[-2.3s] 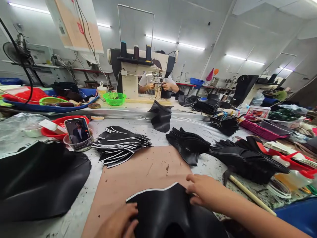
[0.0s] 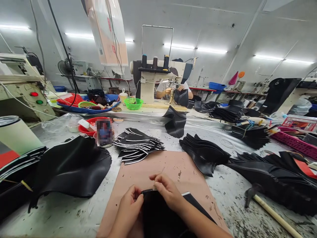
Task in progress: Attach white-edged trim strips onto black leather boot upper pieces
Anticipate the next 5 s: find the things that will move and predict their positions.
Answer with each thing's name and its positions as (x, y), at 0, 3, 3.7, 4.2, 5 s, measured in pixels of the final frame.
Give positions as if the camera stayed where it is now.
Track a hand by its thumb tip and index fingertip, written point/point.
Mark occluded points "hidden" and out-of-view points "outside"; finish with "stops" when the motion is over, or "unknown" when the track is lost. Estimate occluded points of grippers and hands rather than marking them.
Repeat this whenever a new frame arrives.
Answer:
large black leather boot upper: (168, 217) (158, 204) (161, 207) (170, 214) (183, 213)
curved black leather heel piece: (205, 157) (159, 191) (166, 193) (168, 185) (169, 181)
left hand: (144, 193)/(142, 197) (144, 221)/(148, 207) (151, 219)/(149, 196) (156, 221)/(152, 193) (168, 220)/(163, 190)
right hand: (155, 182)/(156, 189) (145, 189)/(149, 192) (146, 188)/(153, 189) (179, 179)/(170, 181) (175, 182)/(179, 176)

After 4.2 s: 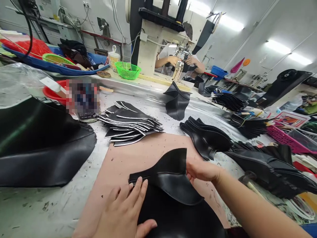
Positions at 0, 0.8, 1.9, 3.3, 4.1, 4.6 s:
large black leather boot upper: (176, 218) (190, 214) (195, 209) (165, 199) (154, 185) (154, 185)
curved black leather heel piece: (171, 177) (167, 170) (166, 168) (164, 171) (154, 184) (154, 184)
white-edged black trim strip: (129, 112) (129, 112) (129, 112) (129, 112) (132, 114) (155, 136)
left hand: (150, 215)/(147, 183) (165, 212)/(160, 179) (172, 209)/(177, 180) (118, 164)/(122, 162) (136, 116)/(134, 119) (152, 153)/(154, 152)
right hand: (188, 171)/(169, 169) (174, 169)/(179, 163) (194, 180)/(196, 175) (179, 181)/(177, 184) (144, 145)/(140, 146) (155, 156)/(151, 164)

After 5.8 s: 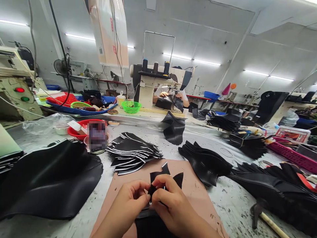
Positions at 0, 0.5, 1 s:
curved black leather heel piece: (151, 214) (151, 214) (165, 194)
white-edged black trim strip: (158, 180) (150, 181) (143, 180)
left hand: (151, 197)/(153, 192) (126, 191)/(127, 189) (123, 191)/(123, 189)
right hand: (156, 201)/(154, 208) (215, 172)/(216, 171) (163, 222)/(155, 211)

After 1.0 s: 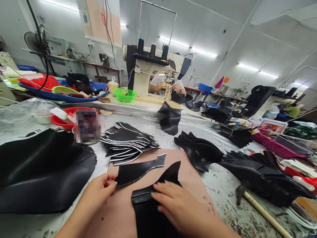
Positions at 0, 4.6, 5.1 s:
large black leather boot upper: (156, 221) (178, 196) (179, 186)
curved black leather heel piece: (166, 184) (170, 181) (173, 174)
white-edged black trim strip: (140, 171) (154, 185) (159, 181)
right hand: (162, 209)/(154, 199) (172, 184)/(175, 183) (179, 174)/(179, 178)

